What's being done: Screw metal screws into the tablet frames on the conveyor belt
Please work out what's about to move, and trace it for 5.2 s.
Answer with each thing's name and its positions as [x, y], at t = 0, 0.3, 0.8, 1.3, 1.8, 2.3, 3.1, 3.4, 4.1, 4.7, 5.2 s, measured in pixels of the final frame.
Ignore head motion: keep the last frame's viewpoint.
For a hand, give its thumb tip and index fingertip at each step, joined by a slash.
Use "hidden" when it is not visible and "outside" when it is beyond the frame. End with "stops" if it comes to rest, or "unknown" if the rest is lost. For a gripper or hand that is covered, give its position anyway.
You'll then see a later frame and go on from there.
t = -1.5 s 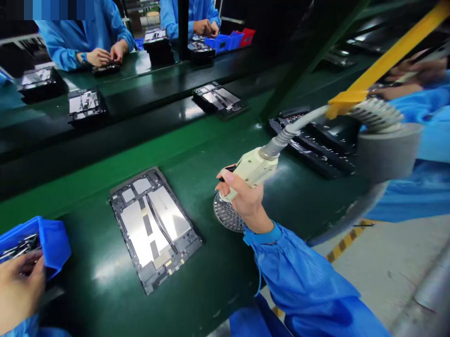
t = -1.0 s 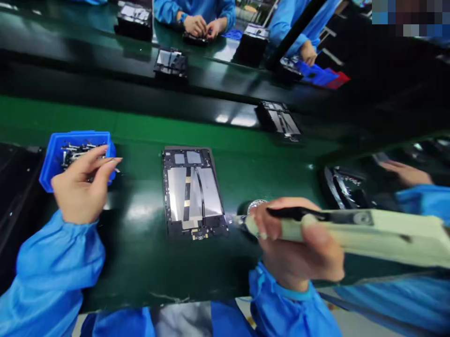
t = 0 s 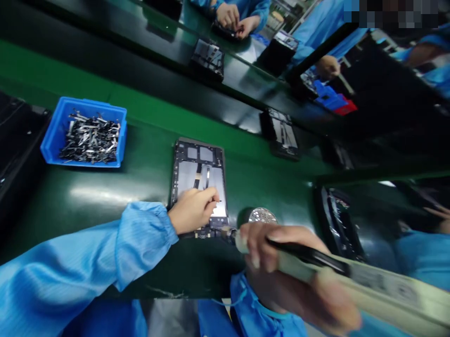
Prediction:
cream electric screwdriver: [359, 286] [401, 246] [352, 227] [342, 223] [371, 202] [229, 95] [205, 103] [415, 138] outside [351, 227] [334, 216]
black tablet frame with silver panels: [200, 185] [200, 185] [200, 185] [200, 185] [200, 185] [200, 185] [200, 185] [192, 193] [166, 110] [134, 74] [134, 74]
black tablet frame with silver panels: [283, 132] [283, 132] [283, 132] [283, 132] [283, 132] [283, 132] [283, 132] [283, 132] [283, 132] [230, 103] [224, 124]
small thin metal bracket: [218, 200] [217, 198] [221, 197] [202, 168] [177, 143] [179, 144] [176, 144] hidden hidden hidden hidden
left hand: [211, 204]/[216, 205] [214, 198]/[213, 199] [220, 196]/[214, 198] [204, 168]/[196, 169] [174, 142]/[173, 145] [174, 143]/[175, 147] [170, 144]/[174, 147] [173, 163]/[164, 170] [164, 87]/[153, 95] [221, 110]/[206, 113] unknown
right hand: [314, 266]/[272, 234] [368, 226]/[328, 216] [324, 208]/[303, 204] [321, 207]/[300, 205] [348, 181]/[308, 174] [203, 84]/[196, 103] [184, 89]/[184, 109] [417, 81]/[331, 94] outside/[403, 211] [341, 209]/[314, 204] [320, 199]/[302, 199]

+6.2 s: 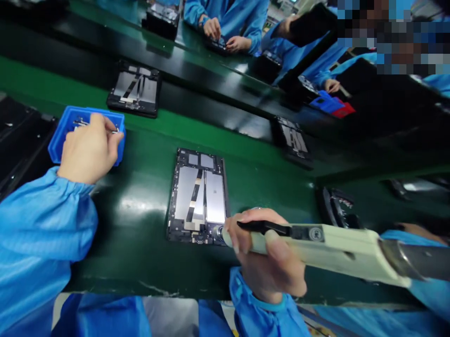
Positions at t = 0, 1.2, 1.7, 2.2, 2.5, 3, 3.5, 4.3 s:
cream electric screwdriver: [330, 250] [414, 239] [349, 216] [337, 209] [371, 224] [299, 145] [213, 110] [328, 120]
right hand: [268, 234]/[245, 223] [368, 216]/[328, 209] [323, 196]/[301, 196] [312, 190]/[295, 197] [340, 199]/[316, 195] [261, 130]/[243, 141] [190, 101]/[188, 116] [295, 96]/[257, 105]

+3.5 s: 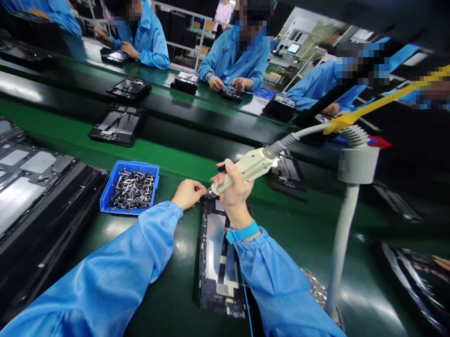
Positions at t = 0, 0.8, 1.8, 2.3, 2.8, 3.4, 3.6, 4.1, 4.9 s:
cream electric screwdriver: [247, 168] [393, 214] outside outside [440, 310] [436, 305] outside outside outside
black tablet frame with silver panels: [221, 255] [221, 255] [184, 140] [161, 130] stops
black tablet frame with silver panels: [287, 171] [287, 171] [287, 171] [276, 159] [272, 182] [236, 252] stops
left hand: [204, 192]/[207, 195] [200, 189]/[198, 194] [197, 135]/[189, 129] [247, 153]/[238, 151] [234, 174]/[227, 155] [189, 244]/[175, 233] [154, 196]/[148, 198] [147, 187]/[143, 184] [243, 247]/[242, 246]
right hand: [225, 161]/[221, 170] [350, 190]/[301, 180] outside/[427, 291] [447, 300]/[389, 281] [402, 278]/[380, 284] [382, 272]/[366, 277] [421, 293]/[388, 286] [324, 331]/[285, 303] [301, 328]/[273, 307]

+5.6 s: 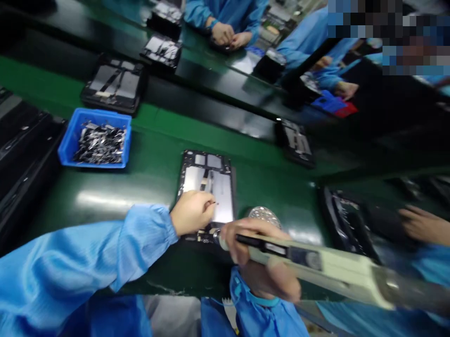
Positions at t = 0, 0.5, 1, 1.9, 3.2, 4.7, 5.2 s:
cream electric screwdriver: [316, 265] [379, 232] [345, 217] [364, 222] [213, 118] [374, 179] [326, 217]
black tablet frame with silver panels: [207, 194] [207, 194] [207, 194] [207, 194] [207, 194] hidden [117, 83]
small thin metal bracket: [215, 203] [215, 198] [204, 146] [191, 145] [187, 151] hidden hidden
left hand: [211, 205]/[211, 211] [219, 198]/[209, 197] [205, 149]/[197, 144] [191, 142]/[182, 145] [182, 152]/[185, 155] unknown
right hand: [268, 263]/[236, 233] [355, 210]/[321, 207] [325, 195]/[306, 196] [330, 199]/[306, 197] [195, 106]/[193, 120] [414, 161]/[321, 172] [324, 201]/[293, 196]

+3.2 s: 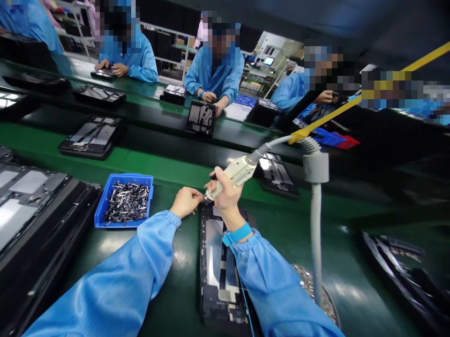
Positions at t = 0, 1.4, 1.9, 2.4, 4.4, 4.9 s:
cream electric screwdriver: [233, 177] [436, 270] [395, 299] [372, 277] [405, 301] outside
black tablet frame with silver panels: [224, 262] hidden [143, 141] stops
black tablet frame with silver panels: [276, 174] [276, 174] [276, 174] [266, 163] [230, 248] [230, 248]
right hand: [215, 168]/[213, 177] outside/[369, 255] [384, 282]/[340, 265] [360, 268]/[351, 267] [362, 272]/[339, 267] [424, 299]/[372, 283]

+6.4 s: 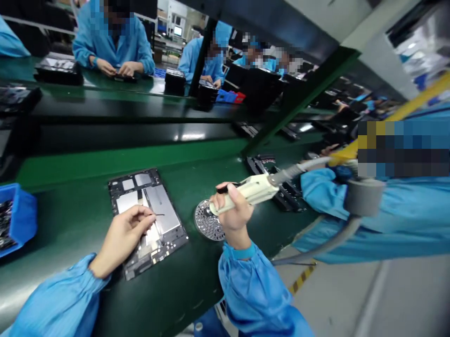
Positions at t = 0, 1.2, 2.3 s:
cream electric screwdriver: [250, 192] [249, 186] [113, 152]
small thin metal bracket: [159, 214] [111, 182] [120, 183]
left hand: [160, 216]/[152, 218] [111, 181]/[109, 186] [117, 186]/[118, 188]
right hand: [229, 183]/[222, 189] [225, 179]/[216, 183] [88, 149]/[96, 159]

